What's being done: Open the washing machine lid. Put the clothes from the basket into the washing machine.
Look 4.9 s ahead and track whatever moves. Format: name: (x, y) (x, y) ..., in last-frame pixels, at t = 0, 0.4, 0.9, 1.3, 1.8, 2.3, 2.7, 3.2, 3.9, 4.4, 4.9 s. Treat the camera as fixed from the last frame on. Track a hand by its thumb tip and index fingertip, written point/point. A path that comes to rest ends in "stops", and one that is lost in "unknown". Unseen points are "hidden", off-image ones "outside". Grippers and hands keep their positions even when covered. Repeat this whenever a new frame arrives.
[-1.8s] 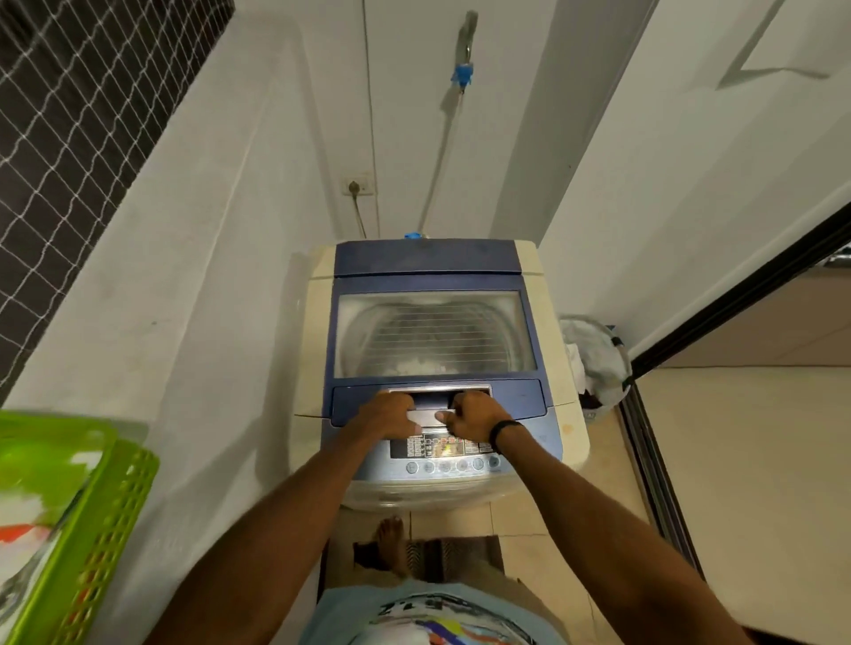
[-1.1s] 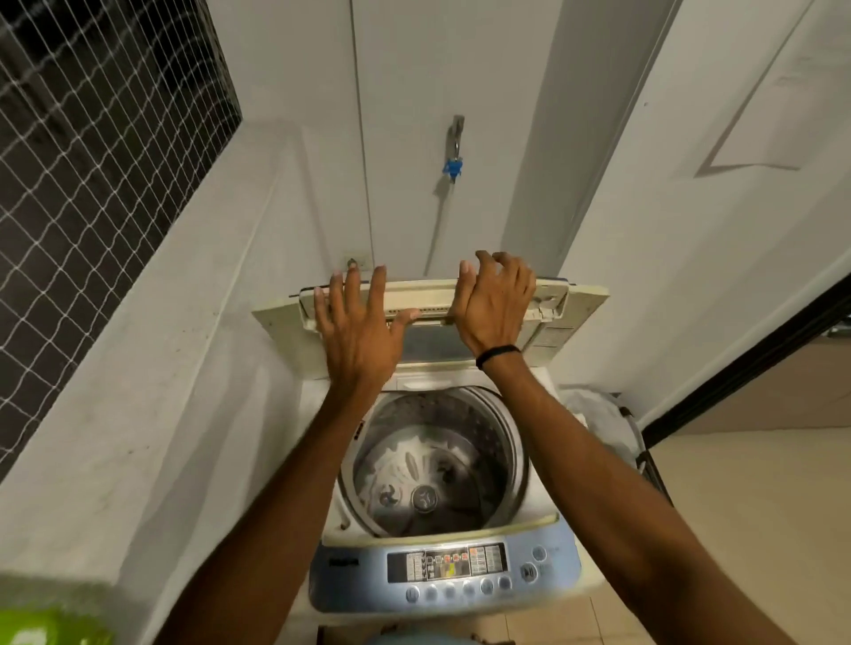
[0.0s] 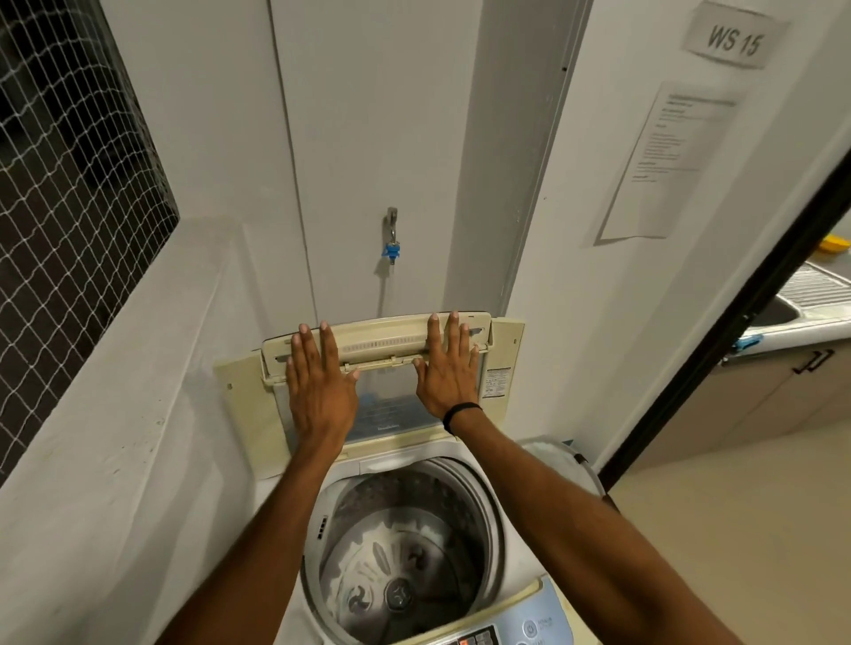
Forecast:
washing machine lid: (379, 388) (392, 377) stops
large white garment: (544, 490) (544, 490) (544, 490) (544, 490) (544, 490) (544, 490) (539, 481) (589, 439) (596, 380) (524, 354) (394, 400)
left hand: (357, 375)/(319, 331) (371, 417)/(331, 377) (522, 496)/(510, 480) (637, 531)/(633, 532) (577, 493)/(579, 499) (542, 498)/(537, 497) (554, 503)/(551, 500) (586, 416)/(586, 428) (645, 313)/(658, 314) (553, 348)/(534, 339) (461, 446)/(440, 450)
right hand: (418, 361)/(439, 318) (451, 412)/(454, 378) (590, 506)/(592, 509) (666, 533)/(679, 542) (614, 498)/(618, 502) (548, 500)/(559, 501) (554, 485)/(557, 488) (618, 428)/(614, 438) (629, 405)/(616, 370) (603, 341)/(580, 332) (493, 396)/(465, 382)

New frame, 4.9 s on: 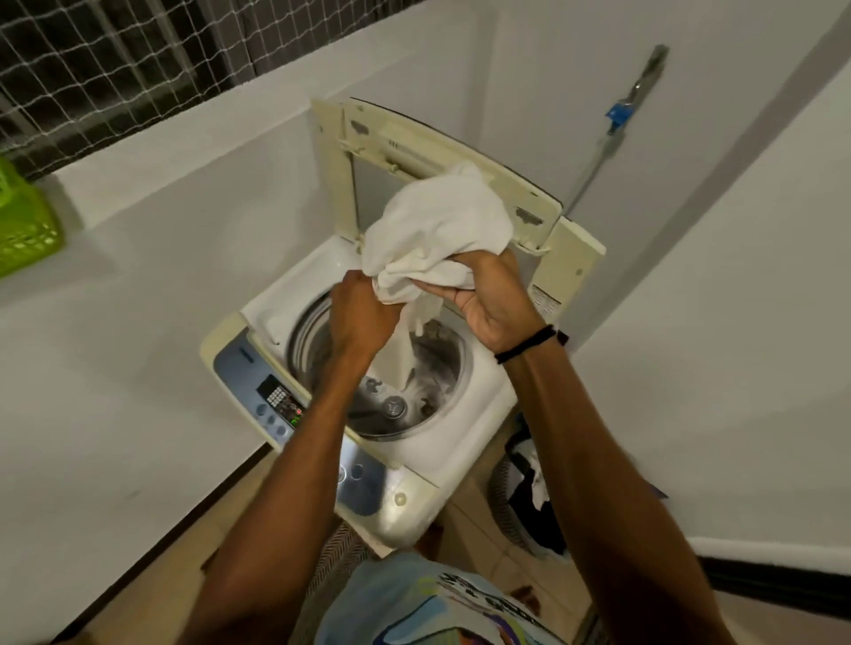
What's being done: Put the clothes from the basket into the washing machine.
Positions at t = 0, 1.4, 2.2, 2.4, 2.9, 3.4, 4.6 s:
large white garment: (432, 239) (389, 374) stops
small white cloth: (539, 460) (539, 460) (534, 464) (562, 455) (636, 442) (544, 389) (392, 377)
left hand: (404, 299)/(391, 288) (558, 446)/(550, 446) (537, 469)/(537, 465) (539, 470)/(535, 461) (598, 452)/(591, 436) (513, 403)/(494, 366) (398, 391)/(386, 391)
right hand: (436, 265)/(435, 237) (577, 479)/(571, 478) (533, 468)/(538, 478) (548, 470)/(554, 476) (652, 445)/(640, 446) (546, 383)/(539, 368) (424, 373)/(428, 369)

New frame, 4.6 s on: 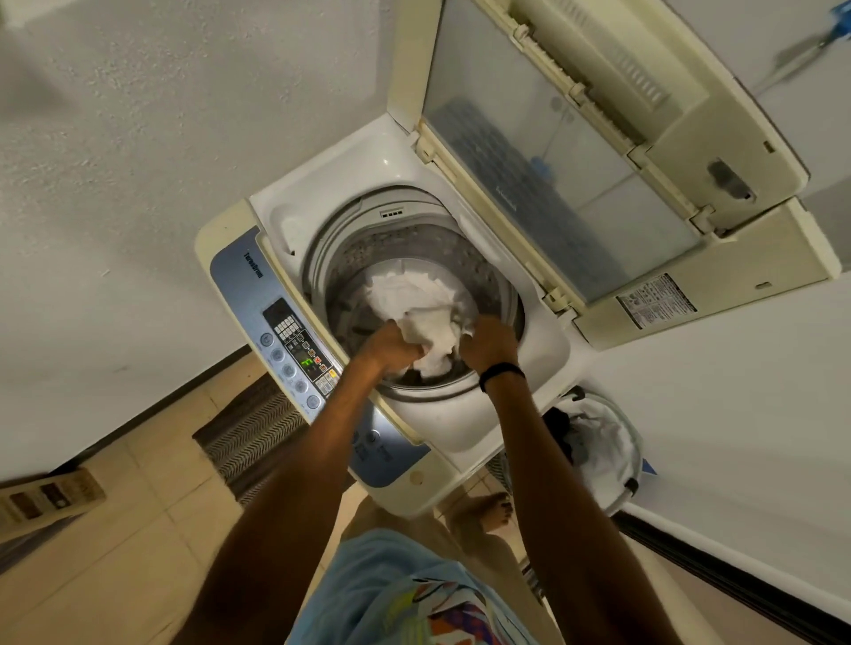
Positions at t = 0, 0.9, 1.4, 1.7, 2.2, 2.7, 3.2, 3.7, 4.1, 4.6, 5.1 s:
small white cloth: (431, 335) hidden hidden hidden hidden hidden hidden hidden (579, 507) hidden hidden
black garment: (557, 432) (557, 432) (557, 432) (605, 476) (598, 447) (710, 466) (767, 451) outside (790, 234) (455, 262) (415, 326)
left hand: (434, 351)/(416, 341) (586, 458)/(573, 447) (539, 461)/(527, 455) (661, 506)/(664, 505) (678, 466)/(647, 443) (689, 497)/(675, 460) outside (802, 539)/(817, 469) (658, 315)/(742, 302) (479, 292)/(453, 243) (395, 315)/(363, 282)
right hand: (469, 334)/(472, 327) (615, 491)/(608, 500) (570, 485)/(574, 492) (577, 470)/(569, 490) (649, 452)/(647, 450) (823, 542)/(809, 528) (786, 508)/(743, 465) outside outside (500, 300)/(499, 282) (465, 337)/(470, 303)

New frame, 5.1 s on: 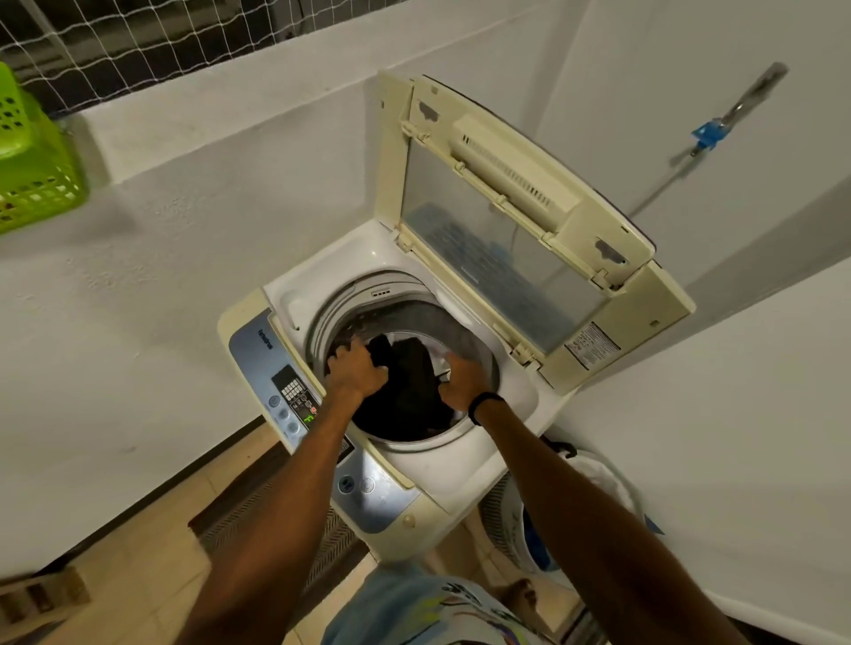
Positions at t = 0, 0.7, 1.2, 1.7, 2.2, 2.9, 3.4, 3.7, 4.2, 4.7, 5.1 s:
black garment: (406, 388) (377, 395) stops
light blue shirt: (572, 511) (572, 511) (572, 511) (572, 507) (620, 506) (693, 536) (746, 517) outside (810, 505) (465, 354) (433, 361)
left hand: (385, 374)/(357, 349) (587, 460)/(587, 456) (570, 494)/(562, 489) (548, 506)/(546, 497) (610, 521)/(608, 507) (762, 502)/(768, 513) (666, 389)/(673, 403) (750, 458)/(746, 456) (677, 485)/(687, 398) (396, 303)/(415, 299) (381, 386)/(374, 355)
right hand: (446, 389)/(449, 361) (644, 473)/(632, 473) (598, 522)/(597, 530) (574, 513)/(571, 519) (639, 539)/(640, 533) (723, 543)/(726, 529) (847, 547)/(828, 527) outside outside/(844, 381) (496, 324)/(484, 314) (443, 346)/(453, 337)

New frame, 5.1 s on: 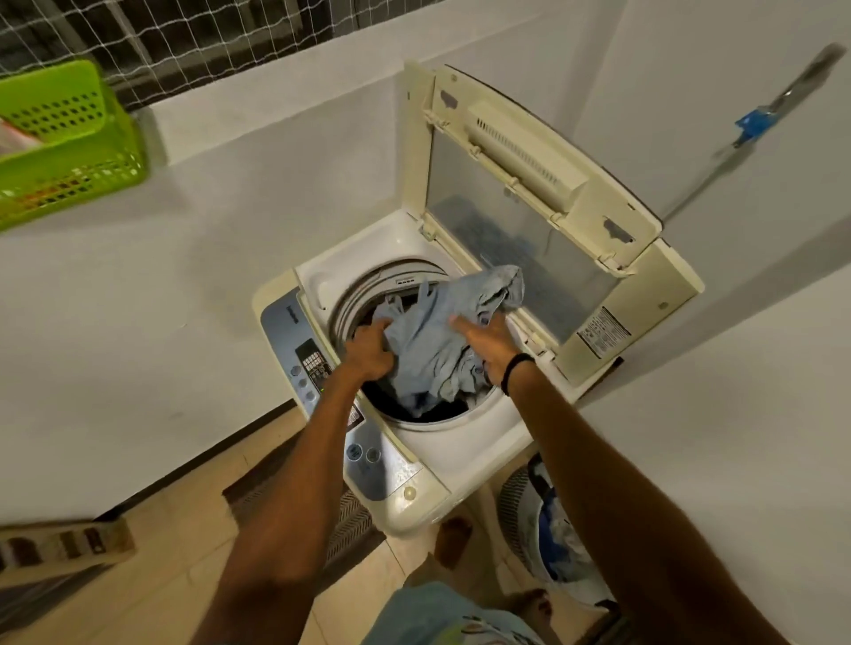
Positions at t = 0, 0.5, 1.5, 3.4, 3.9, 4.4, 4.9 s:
light blue shirt: (439, 335) (449, 387) (449, 387) (449, 387) (449, 387) hidden hidden
navy and blue garment: (553, 539) (553, 539) (538, 509) (496, 339) (421, 272) (438, 375) (438, 375)
left hand: (392, 362)/(389, 334) (490, 388)/(500, 377) (563, 514)/(556, 502) (484, 341)/(486, 328) (398, 300)/(396, 307) (453, 365)/(436, 363) (602, 499)/(606, 503)
right hand: (451, 325)/(464, 319) (535, 399)/(531, 398) (551, 534)/(557, 536) (584, 329)/(541, 324) (477, 265)/(458, 278) (524, 366)/(518, 366) (649, 537)/(648, 538)

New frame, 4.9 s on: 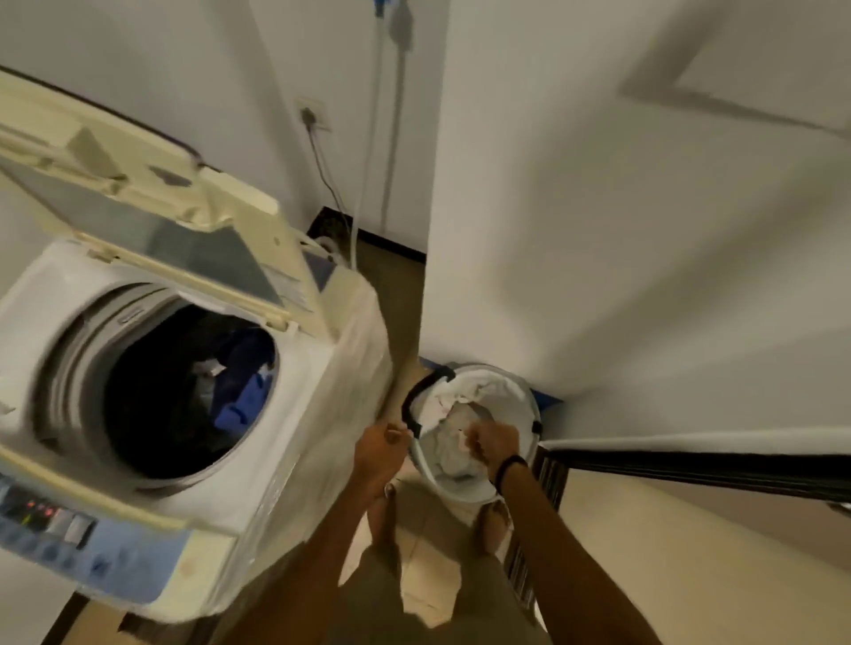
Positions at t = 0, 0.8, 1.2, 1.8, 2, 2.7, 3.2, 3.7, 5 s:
white garment: (459, 439) (464, 427) (476, 417) (514, 413) (478, 392) (228, 350) (2, 392) (114, 412) hidden
left hand: (409, 435)/(411, 438) (451, 432)/(450, 430) (457, 450)/(441, 420) (464, 406)/(469, 382) (432, 374)/(460, 357) (125, 364)/(189, 350) outside (76, 442)/(67, 425) (432, 431)/(428, 420)
right hand: (471, 437)/(468, 440) (464, 436)/(479, 436) (503, 440)/(499, 437) (594, 355)/(603, 411) (523, 362)/(533, 360) (202, 313)/(197, 311) outside (156, 392)/(166, 412) (416, 421)/(439, 427)

